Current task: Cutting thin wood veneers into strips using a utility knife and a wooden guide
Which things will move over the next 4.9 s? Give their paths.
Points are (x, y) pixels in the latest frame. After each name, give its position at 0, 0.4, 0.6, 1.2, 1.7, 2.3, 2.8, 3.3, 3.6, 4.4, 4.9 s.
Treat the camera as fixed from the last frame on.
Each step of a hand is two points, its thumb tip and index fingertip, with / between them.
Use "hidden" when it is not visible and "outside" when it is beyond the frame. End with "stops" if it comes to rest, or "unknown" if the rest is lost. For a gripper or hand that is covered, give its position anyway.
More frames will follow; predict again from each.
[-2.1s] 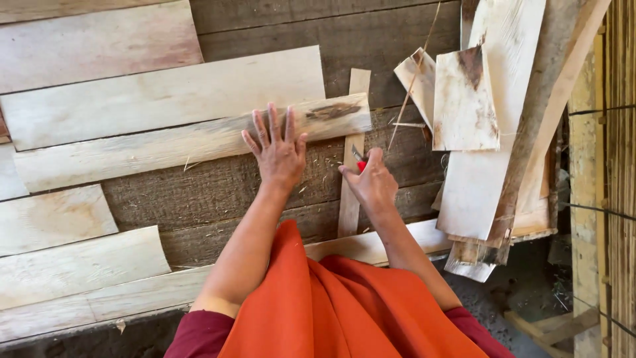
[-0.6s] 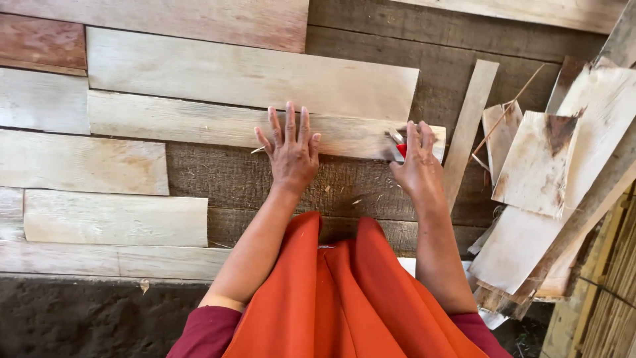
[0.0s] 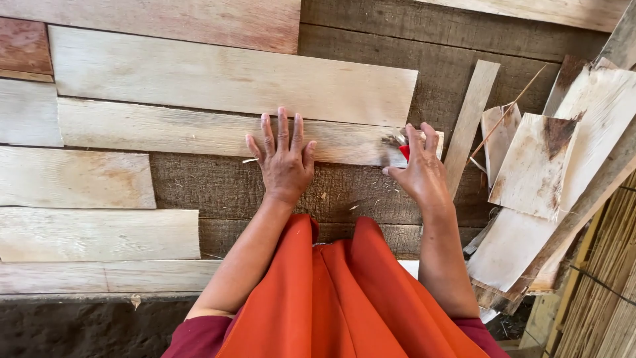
red utility knife: (405, 152) (367, 158) (350, 156) (351, 157) (354, 166) (438, 176) (452, 172) (455, 150) (452, 140) (450, 140) (399, 171)
long veneer strip with dark knot: (250, 135) (251, 136) (250, 135) (245, 135) (245, 132) (285, 148) (310, 147) (307, 148) (305, 148) (303, 152) (282, 146)
left hand: (311, 142)/(298, 113) (312, 141)/(298, 112) (313, 141)/(299, 112) (311, 141)/(297, 113) (322, 145)/(299, 113) (400, 156)/(402, 127) (436, 156)/(437, 126) (432, 157)/(432, 127) (411, 139)/(402, 109) (380, 113)/(363, 82) (363, 167)/(354, 137)
right hand: (388, 171)/(409, 126) (356, 157)/(360, 136) (343, 160)/(342, 130) (339, 162)/(340, 132) (350, 165)/(350, 135) (429, 173)/(438, 156) (446, 172)/(455, 153) (444, 147)/(458, 129) (441, 139)/(455, 119) (435, 142)/(453, 116) (394, 167)/(394, 156)

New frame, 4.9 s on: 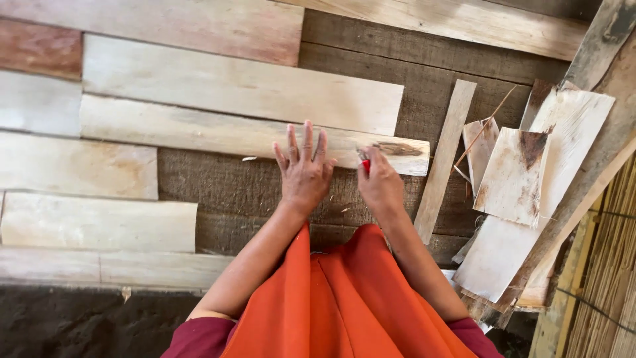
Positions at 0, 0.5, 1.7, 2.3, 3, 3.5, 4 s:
red utility knife: (366, 165) (276, 181) (244, 143) (238, 145) (219, 112) (218, 96) (212, 97)
long veneer strip with dark knot: (254, 137) (207, 126) (225, 126) (221, 124) (210, 126) stops
left hand: (332, 160)/(324, 132) (230, 157)/(216, 132) (204, 127)/(190, 101) (204, 126)/(189, 100) (185, 109)/(174, 82) (183, 96)/(160, 68) (183, 97)/(161, 71)
right hand: (361, 161)/(362, 151) (271, 182)/(273, 166) (235, 143)/(235, 124) (228, 146)/(230, 123) (217, 115)/(222, 107) (208, 96)/(205, 82) (204, 97)/(199, 83)

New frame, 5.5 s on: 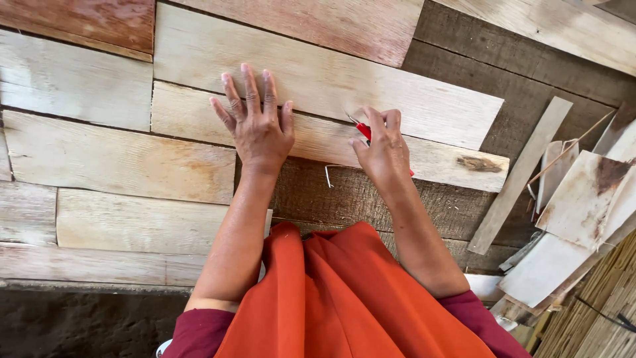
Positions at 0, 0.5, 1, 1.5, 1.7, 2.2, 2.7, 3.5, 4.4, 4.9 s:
red utility knife: (368, 133) (362, 136) (356, 159) (345, 195) (344, 214) (347, 179) (373, 160) (385, 128) (382, 122) (380, 119)
thin wood sliver: (328, 175) (328, 175) (328, 175) (328, 175) (328, 175) (325, 174) (331, 205) stops
left hand: (290, 102)/(268, 72) (293, 102)/(269, 71) (328, 121)/(319, 87) (328, 120)/(318, 85) (326, 119)/(317, 85) (328, 121)/(317, 86) (326, 120)/(316, 85) stops
right hand: (354, 140)/(363, 107) (347, 146)/(358, 108) (337, 156)/(348, 148) (340, 200)/(338, 203) (338, 224)/(333, 219) (340, 177)/(339, 177) (363, 159)/(367, 127) (369, 123)/(392, 88) (364, 121)/(392, 82) (358, 134)/(391, 79)

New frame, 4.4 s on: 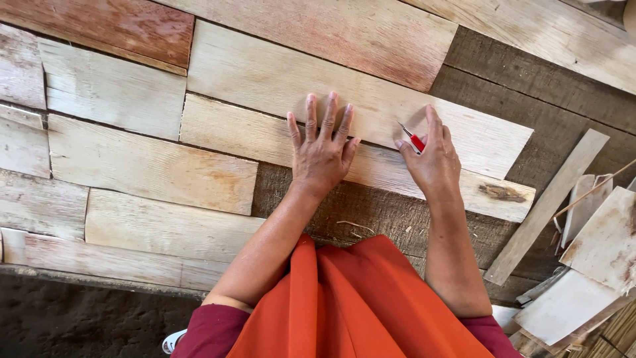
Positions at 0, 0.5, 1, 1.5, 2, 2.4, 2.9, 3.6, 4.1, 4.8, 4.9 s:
red utility knife: (418, 144) (417, 142) (418, 141) (423, 146) (426, 175) (449, 177) (455, 186) (452, 185) (453, 185) (418, 225) (407, 233)
long veneer strip with dark knot: (356, 162) (359, 160) (360, 159) (360, 157) (362, 156) (363, 156) (365, 157) (370, 158) (374, 162) (371, 157) (371, 157)
thin wood sliver: (356, 225) (356, 225) (356, 225) (356, 225) (356, 225) (356, 225) (356, 225) (356, 225) (356, 225) (374, 217) (370, 217)
left hand: (356, 139)/(353, 105) (357, 138)/(351, 104) (377, 157)/(379, 129) (381, 154)/(384, 126) (378, 154)/(383, 123) (377, 153)/(381, 123) (378, 154)/(383, 123) (378, 153)/(383, 124) (397, 183)/(405, 155) (369, 223)/(378, 214) (361, 220)/(366, 216)
right hand: (400, 142)/(431, 105) (393, 155)/(431, 103) (393, 156)/(434, 104) (405, 154)/(437, 107) (419, 173)/(427, 158) (440, 176)/(449, 165) (438, 183)/(461, 162) (436, 182)/(464, 158) (439, 186)/(462, 163) (410, 226)/(417, 211) (399, 235)/(407, 218)

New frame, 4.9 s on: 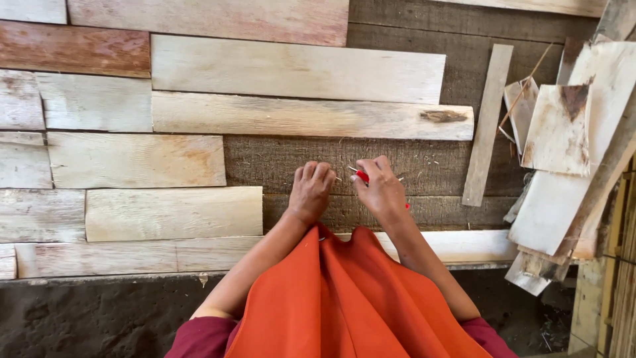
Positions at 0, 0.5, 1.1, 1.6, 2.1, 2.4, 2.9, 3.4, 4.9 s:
red utility knife: (364, 177) (360, 176) (339, 149) (327, 134) (320, 127) (319, 125) (319, 121) (313, 122) (367, 162)
long veneer strip with dark knot: (313, 116) (313, 116) (313, 116) (300, 123) (294, 119) (291, 118) (293, 118) (290, 119) (345, 116)
thin wood sliver: (338, 179) (305, 177) (344, 195) stops
left hand: (326, 180)/(329, 175) (337, 179)/(346, 175) (312, 160)/(307, 140) (316, 144)/(307, 129) (306, 141)/(304, 125) (304, 140)/(303, 126) (303, 141)/(300, 135) (298, 141)/(298, 140) (332, 156)/(323, 127)
right hand: (356, 180)/(360, 164) (345, 178)/(350, 167) (330, 150)/(327, 134) (322, 134)/(315, 108) (315, 135)/(303, 99) (313, 135)/(300, 99) (308, 134)/(302, 101) (307, 133)/(305, 106) (364, 140)/(362, 136)

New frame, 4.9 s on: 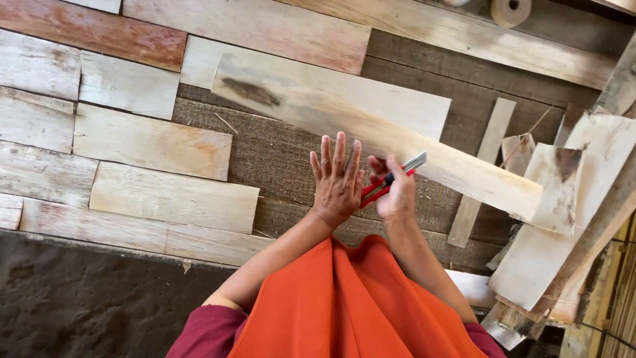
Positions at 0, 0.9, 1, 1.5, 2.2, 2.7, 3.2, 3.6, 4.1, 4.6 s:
red utility knife: (392, 180) (350, 164) (350, 164) (349, 166) (351, 166) (353, 167) (359, 174) (390, 176) (508, 212) (518, 216)
long veneer strip with dark knot: (378, 134) (327, 130) (327, 131) (326, 130) (326, 130) (327, 130) (326, 131) (312, 136) stops
narrow wooden guide slat: (483, 167) (483, 167) (483, 167) (483, 167) (483, 167) (483, 167) (483, 167) (483, 167) (535, 146) (553, 155)
left hand: (361, 170)/(359, 142) (327, 142)/(315, 116) (327, 142)/(315, 116) (323, 139)/(312, 114) (323, 137)/(312, 112) (321, 136)/(309, 112) (322, 138)/(312, 114) (360, 147)/(356, 120) (473, 223)/(505, 200) (495, 214)/(518, 193)
right hand: (392, 159)/(390, 156) (346, 141)/(350, 146) (347, 140)/(350, 146) (344, 142)/(347, 146) (344, 142)/(345, 148) (347, 143)/(345, 147) (351, 152)/(349, 155) (375, 172)/(379, 166) (494, 204)/(518, 196) (502, 213)/(526, 196)

